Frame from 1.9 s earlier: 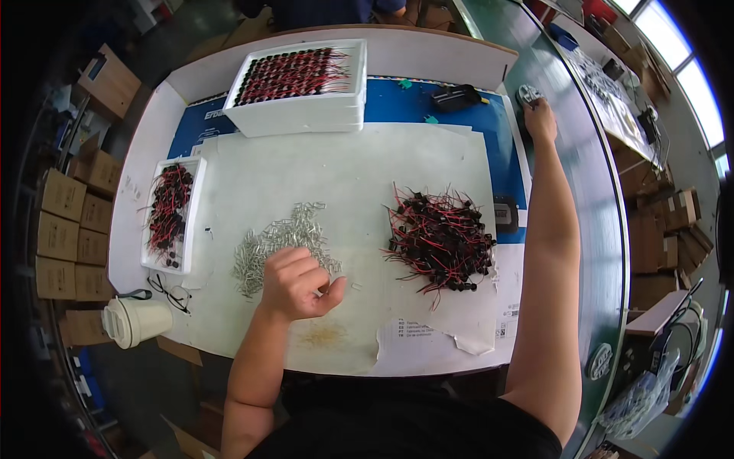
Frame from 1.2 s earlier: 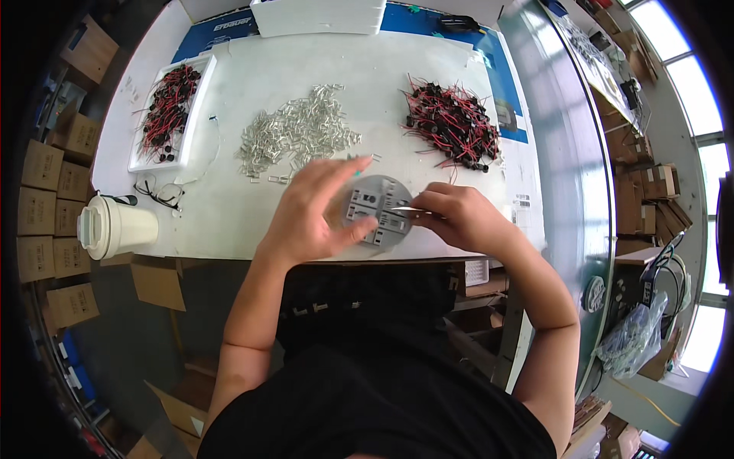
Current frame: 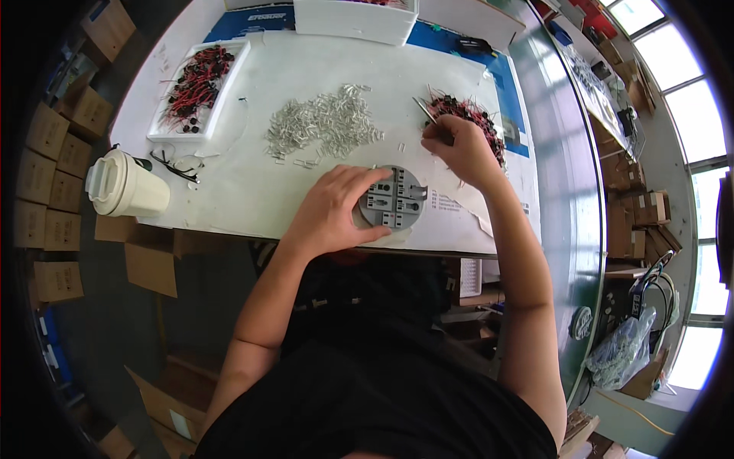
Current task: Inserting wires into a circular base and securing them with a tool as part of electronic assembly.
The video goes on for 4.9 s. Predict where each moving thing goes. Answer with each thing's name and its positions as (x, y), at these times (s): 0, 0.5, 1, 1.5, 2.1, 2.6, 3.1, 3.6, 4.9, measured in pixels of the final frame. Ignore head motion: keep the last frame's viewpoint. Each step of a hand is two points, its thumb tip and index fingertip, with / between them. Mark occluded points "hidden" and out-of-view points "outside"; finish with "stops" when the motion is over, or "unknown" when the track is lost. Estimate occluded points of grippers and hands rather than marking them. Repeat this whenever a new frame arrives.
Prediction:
thin metal hand tool: (429, 115) (395, 136) (404, 144) (404, 141) (420, 145) (420, 151) (428, 150) (501, 172) (454, 195)
small green plastic piece: hidden hidden hidden hidden (353, 185) (354, 181) (393, 180) (397, 186) (405, 178)
small black component: hidden hidden hidden hidden hidden hidden hidden (489, 179) (422, 208)
left hand: (384, 230)/(387, 176) (383, 239)/(385, 183) (384, 235)/(381, 174) (383, 235)/(381, 174) (377, 214)/(371, 171) (373, 196)/(369, 168) (396, 189)/(397, 172) (402, 209)/(406, 167) (411, 213)/(406, 205)
right hand: (426, 145)/(428, 137) (406, 152)/(406, 147) (405, 177)/(411, 169) (401, 171)/(412, 167) (405, 170)/(412, 174) (409, 175)/(405, 176) (414, 169)/(412, 177) (491, 181)/(496, 179) (411, 219)/(420, 204)

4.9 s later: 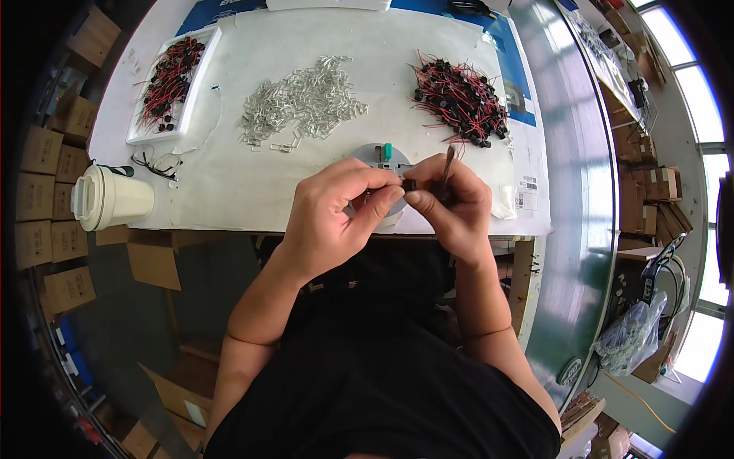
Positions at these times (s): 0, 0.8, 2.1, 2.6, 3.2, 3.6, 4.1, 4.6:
round gray plastic base: (380, 174) (380, 174) (378, 173) (411, 177) (384, 183) (389, 180) stops
thin metal hand tool: (447, 168) (444, 178) (439, 163) (533, 173) (417, 178) (396, 184) (393, 185) (387, 186)
small green plastic piece: (388, 150) (388, 150) (393, 151) (394, 150) (405, 198) hidden hidden hidden
left hand: (396, 191)/(390, 182) (392, 193)/(384, 190) (387, 187)/(387, 171) (411, 219)/(424, 150) (381, 225)/(368, 150) (400, 226)/(367, 151) stops
right hand: (398, 197)/(407, 179) (404, 198)/(410, 180) (411, 149)/(408, 177) (551, 158)/(499, 169) (420, 182)/(436, 188) (406, 187)/(426, 195) stops

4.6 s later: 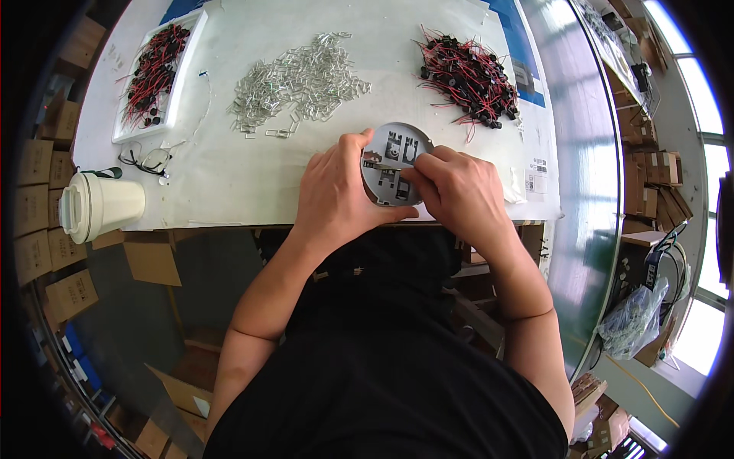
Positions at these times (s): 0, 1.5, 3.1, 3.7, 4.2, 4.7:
round gray plastic base: (397, 165) (396, 162) (608, 169) (603, 217) stops
round gray plastic base: hidden hidden outside outside outside (531, 1)
thin metal hand tool: (393, 170) (386, 163) hidden (553, 67) outside hidden
small green plastic piece: hidden hidden hidden (347, 158) (339, 183) (349, 183)
left hand: (407, 209)/(369, 136) (411, 208)/(366, 133) (359, 167)/(356, 152) (360, 186)/(363, 163) (337, 202)/(349, 185) (344, 202)/(359, 185)
right hand: (410, 172)/(429, 179) (402, 170)/(421, 176) (621, 165)/(621, 170) (553, 70)/(552, 71) (521, 1)/outside (533, 3)/outside

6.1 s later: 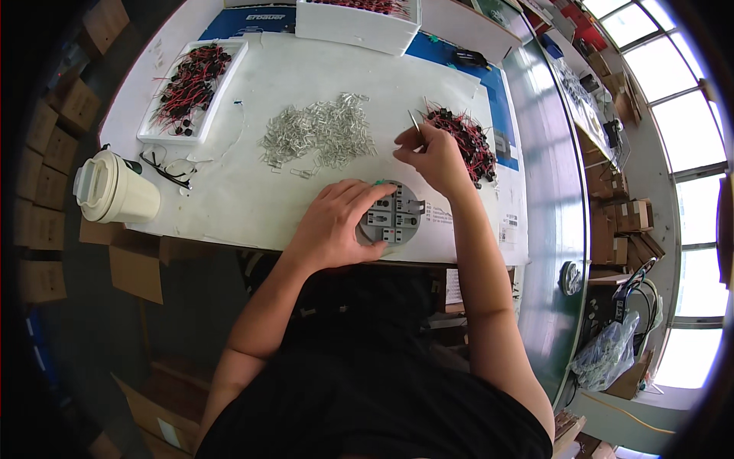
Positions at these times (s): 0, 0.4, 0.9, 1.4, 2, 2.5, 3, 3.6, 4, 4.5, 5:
thin metal hand tool: (417, 127) (421, 142) (414, 161) (414, 163) (414, 165) (404, 170) (399, 172) (417, 161) (442, 169) (502, 195) (468, 223)
small green plastic piece: (381, 182) (380, 182) (378, 181) (377, 181) (374, 179) (374, 179) (378, 178) (394, 192) (394, 190) (399, 194) (412, 188)
small black component: hidden hidden hidden hidden hidden hidden hidden hidden hidden (489, 188) (430, 210)
left hand: (380, 240)/(392, 189) (380, 240)/(390, 188) (379, 240)/(388, 187) (377, 240)/(387, 187) (379, 242)/(389, 187) (385, 241)/(389, 186) (386, 237)/(390, 185) (395, 200)/(393, 186) (395, 201)/(394, 179) (407, 217)/(396, 172) (423, 218)/(422, 201)
right hand: (398, 154)/(402, 147) (409, 164)/(412, 164) (403, 185)/(414, 188) (398, 188)/(411, 190) (399, 189)/(406, 192) (398, 196)/(400, 196) (396, 191)/(403, 193) (415, 168)/(414, 186) (432, 175)/(432, 181) (484, 194)/(490, 189) (432, 218)/(440, 207)

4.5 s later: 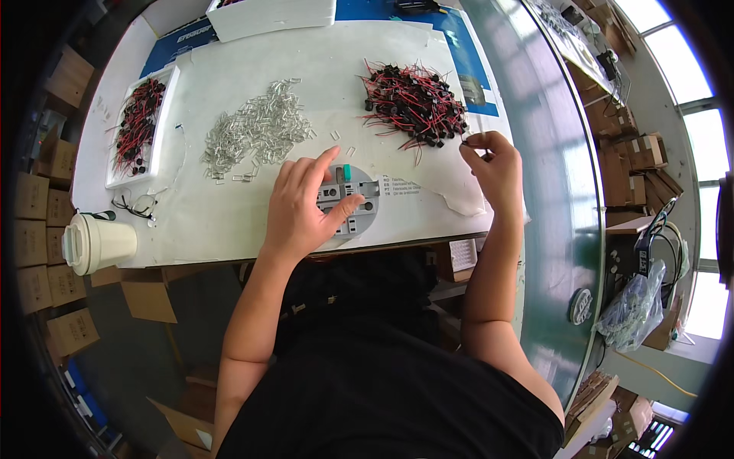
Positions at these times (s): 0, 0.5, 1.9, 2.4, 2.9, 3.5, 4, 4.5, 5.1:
thin metal hand tool: (482, 147) (421, 193) (434, 170) (415, 167) (396, 164) (350, 205) (348, 207) (351, 207) (342, 200)
small green plastic piece: (346, 173) (343, 167) (354, 169) (350, 175) (370, 209) hidden hidden hidden hidden
small black component: (464, 142) (371, 187) hidden hidden hidden hidden hidden hidden hidden
left hand: (362, 196)/(338, 150) (363, 198)/(359, 179) (357, 205)/(351, 198) (361, 213)/(356, 171) (361, 232)/(338, 170) (368, 242)/(329, 166) stops
right hand: (460, 150)/(467, 143) (379, 195)/(381, 182) (401, 158)/(386, 189) (367, 192)/(361, 205) (415, 158)/(411, 181) (361, 207)/(382, 211) (360, 209)/(383, 212) (360, 207)/(381, 211) (363, 211)/(373, 211)

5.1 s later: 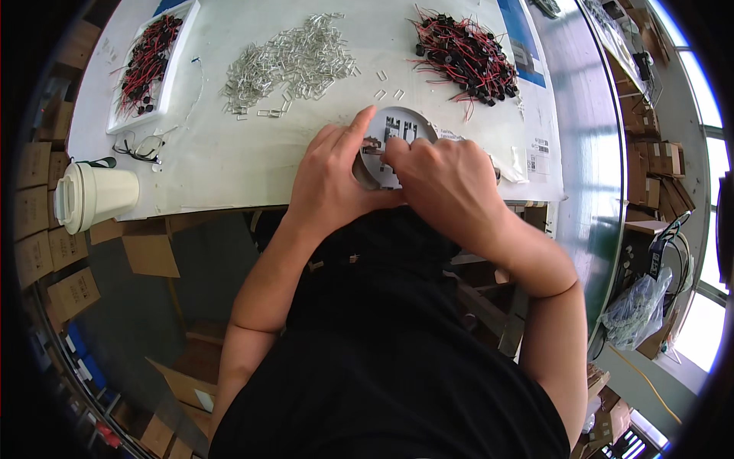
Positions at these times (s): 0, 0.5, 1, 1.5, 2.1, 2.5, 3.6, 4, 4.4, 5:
round gray plastic base: (397, 147) (392, 151) (393, 151) (396, 148) (611, 161) (615, 185) stops
round gray plastic base: (547, 6) (547, 6) (547, 6) (547, 6) (547, 6) (565, 33) (336, 159) (342, 161) stops
thin metal hand tool: (382, 150) (382, 151) (388, 154) (396, 205) (632, 180) (540, 36) (414, 85) (419, 78) (408, 81) (405, 90)
left hand: (407, 196)/(369, 111) (410, 199)/(368, 114) (405, 196)/(369, 111) (363, 159)/(369, 136) (319, 144)/(319, 134) (315, 145)/(315, 133) (352, 196)/(353, 124) (368, 189)/(366, 114) (384, 191)/(373, 115) (380, 185)/(368, 118)
right hand: (405, 165)/(416, 166) (411, 162)/(413, 159) (412, 164)/(422, 158) (404, 187)/(414, 157) (623, 168)/(625, 177) (541, 45)/(543, 40) (411, 102)/(400, 91) (410, 102)/(410, 94) (396, 114)/(404, 96) (390, 114)/(402, 113)

